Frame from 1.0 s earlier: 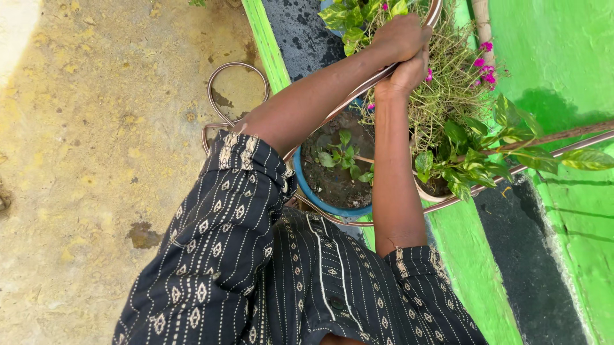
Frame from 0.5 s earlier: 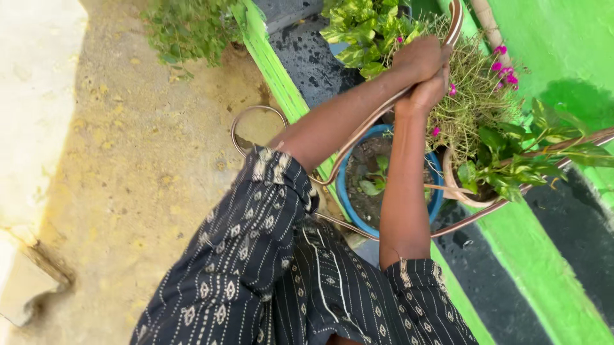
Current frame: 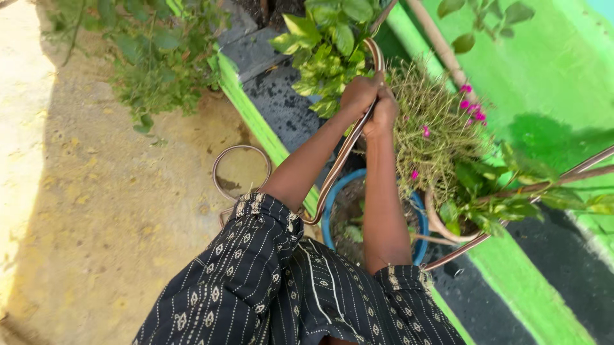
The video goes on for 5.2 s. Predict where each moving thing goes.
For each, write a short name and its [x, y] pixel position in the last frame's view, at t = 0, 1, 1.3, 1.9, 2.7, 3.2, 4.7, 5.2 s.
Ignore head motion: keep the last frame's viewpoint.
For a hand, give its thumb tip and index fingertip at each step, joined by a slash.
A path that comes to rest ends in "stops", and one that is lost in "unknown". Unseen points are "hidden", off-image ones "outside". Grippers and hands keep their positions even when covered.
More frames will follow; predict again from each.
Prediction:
brown striped garden hose: [363, 123] [358, 106] [354, 109] [354, 112] [353, 113] [353, 114] [351, 118] [347, 117]
left hand: [386, 70]/[375, 97] [377, 56]/[372, 78] [376, 57]/[370, 79] [373, 59]/[366, 81] [372, 59]/[366, 82] [372, 60]/[366, 81] [369, 65]/[363, 85] [364, 67]/[358, 85]
right hand: [384, 86]/[376, 79] [375, 69]/[370, 60] [375, 71]/[368, 63] [372, 73]/[366, 64] [371, 73]/[366, 65] [371, 74]/[367, 65] [368, 81]/[366, 70] [361, 84]/[360, 75]

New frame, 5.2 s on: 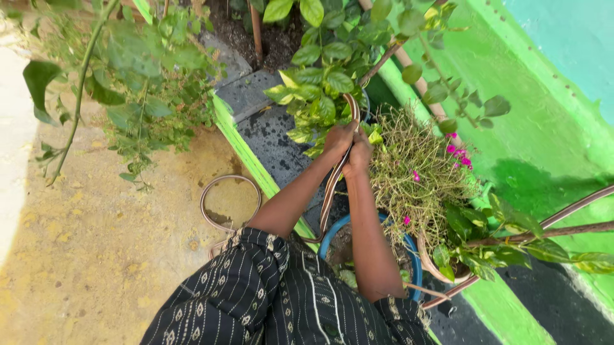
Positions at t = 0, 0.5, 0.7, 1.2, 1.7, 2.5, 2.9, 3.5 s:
brown striped garden hose: [342, 163] [337, 165] [335, 165] [332, 166] [336, 163] [338, 165] [340, 164] [352, 143]
left hand: [358, 118]/[353, 133] [356, 122]/[353, 137] [359, 124]/[356, 138] [361, 125]/[357, 138] [360, 122]/[358, 133] [364, 119]/[361, 131] [365, 120]/[360, 134] [372, 109]/[360, 121]
right hand: [355, 133]/[355, 124] [355, 134]/[355, 125] [356, 136]/[358, 127] [357, 137]/[359, 129] [358, 134]/[357, 124] [361, 132]/[359, 121] [362, 132]/[360, 122] [378, 128]/[371, 130]

